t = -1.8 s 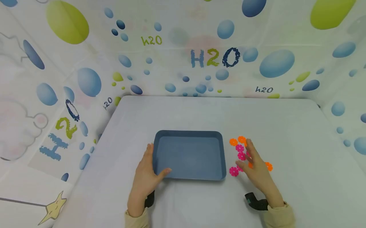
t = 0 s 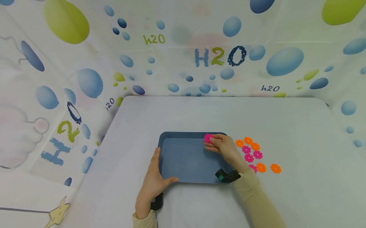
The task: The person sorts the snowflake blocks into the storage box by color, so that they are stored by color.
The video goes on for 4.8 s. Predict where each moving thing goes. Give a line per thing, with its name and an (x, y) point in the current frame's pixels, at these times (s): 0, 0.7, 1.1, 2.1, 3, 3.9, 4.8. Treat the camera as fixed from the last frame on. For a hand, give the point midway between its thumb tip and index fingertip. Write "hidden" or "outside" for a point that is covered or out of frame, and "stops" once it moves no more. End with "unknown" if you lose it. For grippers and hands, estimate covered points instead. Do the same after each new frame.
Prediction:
pink snowflake block: (208, 138) (169, 142) stops
pink snowflake block: (246, 149) (246, 149) (246, 149) (246, 149) (247, 149) (228, 130) (179, 141)
right hand: (205, 138) (164, 144) (164, 143) (241, 141) (243, 148) (224, 130) (175, 143)

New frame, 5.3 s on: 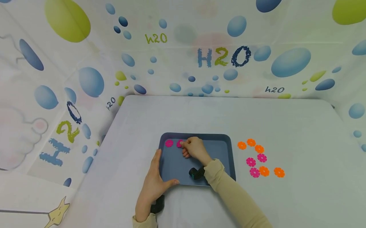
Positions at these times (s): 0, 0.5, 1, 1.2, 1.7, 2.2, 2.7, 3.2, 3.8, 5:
pink snowflake block: (262, 158) (262, 158) (262, 158) (262, 158) (262, 158) (263, 157) (261, 153) (235, 137) (196, 138) (193, 143)
right hand: (176, 146) (182, 142) (215, 132) (234, 135) (261, 154) (259, 155) (258, 154) (231, 139) (192, 141) (191, 141)

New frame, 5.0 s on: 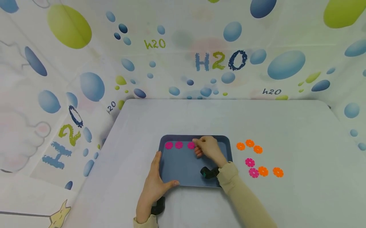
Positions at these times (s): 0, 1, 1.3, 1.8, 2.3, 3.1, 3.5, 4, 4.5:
pink snowflake block: (250, 162) (250, 162) (253, 165) (258, 163) (259, 161) (250, 150) (219, 135) (205, 143) (202, 145)
right hand: (190, 143) (242, 153) (243, 161) (252, 161) (253, 162) (247, 148) (217, 133) (204, 142) (204, 143)

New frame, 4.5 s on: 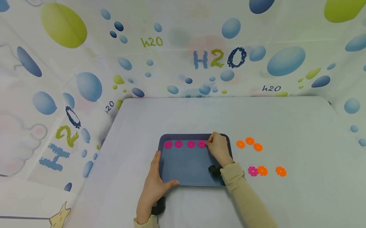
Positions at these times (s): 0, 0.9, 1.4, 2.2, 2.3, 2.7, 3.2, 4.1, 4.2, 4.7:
pink snowflake block: (253, 171) (253, 171) (252, 173) (253, 167) (252, 159) (239, 139) (215, 139) (212, 145) stops
right hand: (204, 142) (238, 150) (246, 171) (245, 170) (243, 161) (232, 141) (211, 143) (212, 144) (212, 142) (223, 129)

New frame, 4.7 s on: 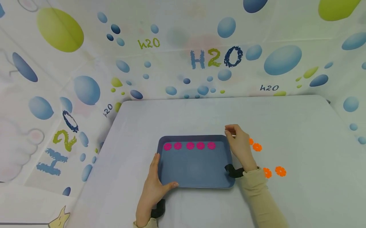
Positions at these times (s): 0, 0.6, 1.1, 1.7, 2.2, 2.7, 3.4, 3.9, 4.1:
orange snowflake block: (239, 145) (239, 145) (242, 143) (246, 148) (236, 136) (179, 149) (165, 154) stops
right hand: (221, 129) (234, 138) (236, 140) (241, 148) (232, 136) (176, 148) (161, 157) (172, 138) (192, 121)

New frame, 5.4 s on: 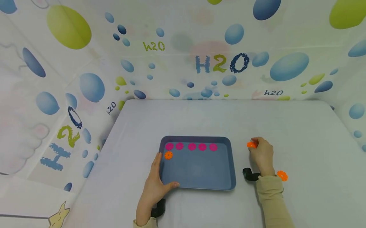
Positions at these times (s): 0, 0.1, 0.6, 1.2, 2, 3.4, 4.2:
orange snowflake block: (252, 145) (252, 146) (254, 148) (238, 132) (183, 139) (178, 156) (178, 157)
right hand: (247, 143) (247, 145) (249, 150) (233, 134) (181, 141) (179, 155) (239, 134)

